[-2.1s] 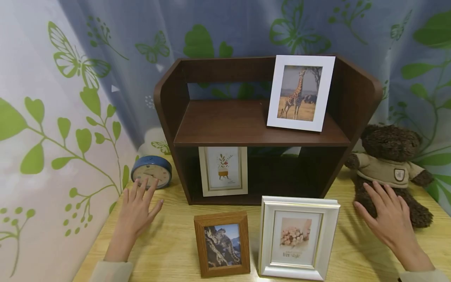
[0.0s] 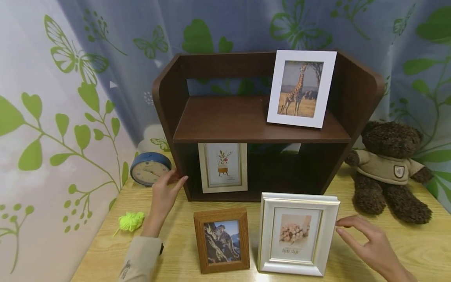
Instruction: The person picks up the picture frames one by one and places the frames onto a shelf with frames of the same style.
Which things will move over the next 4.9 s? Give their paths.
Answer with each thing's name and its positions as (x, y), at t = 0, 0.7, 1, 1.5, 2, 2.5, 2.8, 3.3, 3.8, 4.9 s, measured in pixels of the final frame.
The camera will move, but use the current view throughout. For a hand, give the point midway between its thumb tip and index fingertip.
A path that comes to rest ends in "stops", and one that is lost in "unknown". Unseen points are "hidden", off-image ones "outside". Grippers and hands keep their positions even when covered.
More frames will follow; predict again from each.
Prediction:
large white frame with pink rose picture: (295, 234) (295, 234) (295, 234) (295, 234) (296, 235) (296, 236) (296, 236) (295, 230) (295, 220) (296, 197)
right hand: (330, 223) (320, 231) (318, 235) (318, 236) (319, 236) (319, 237) (318, 237) (319, 232) (318, 224) (319, 202)

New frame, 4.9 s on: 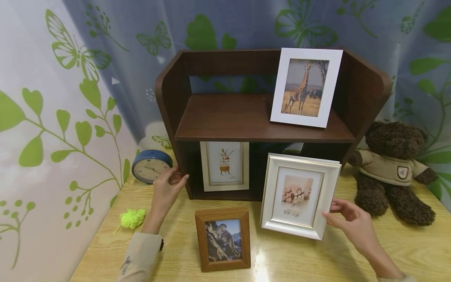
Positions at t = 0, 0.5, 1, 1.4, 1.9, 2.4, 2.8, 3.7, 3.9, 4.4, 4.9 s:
large white frame with pink rose picture: (297, 197) (297, 187) (293, 180) (290, 175) (289, 172) (284, 171) (280, 170) (281, 166) stops
right hand: (320, 202) (319, 193) (314, 186) (311, 179) (308, 176) (303, 174) (301, 172) (301, 167) stops

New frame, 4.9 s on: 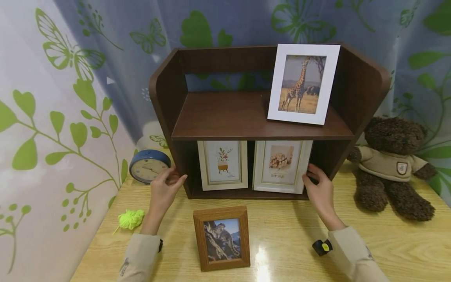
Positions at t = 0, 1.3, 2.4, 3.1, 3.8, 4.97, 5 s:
left hand: (185, 171) (185, 172) (197, 205) (204, 223) (204, 233) (205, 228) (205, 228)
right hand: (302, 167) (321, 181) (326, 172) stops

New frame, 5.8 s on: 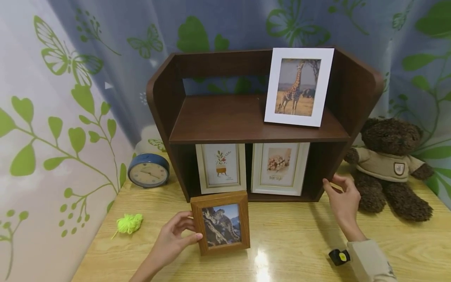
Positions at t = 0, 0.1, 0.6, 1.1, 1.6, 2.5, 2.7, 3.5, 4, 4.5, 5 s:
brown wooden frame with leopard picture: (221, 224) (221, 223) (215, 211) (215, 200) (215, 179) (216, 139) (216, 123) (211, 85) (220, 89) stops
left hand: (201, 221) (200, 221) (195, 209) (192, 201) (190, 180) (182, 139) (183, 125) (185, 88) (195, 91) stops

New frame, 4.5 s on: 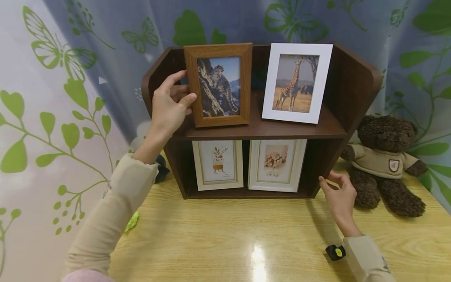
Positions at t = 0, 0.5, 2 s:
left hand: (194, 85) (195, 86) (195, 124)

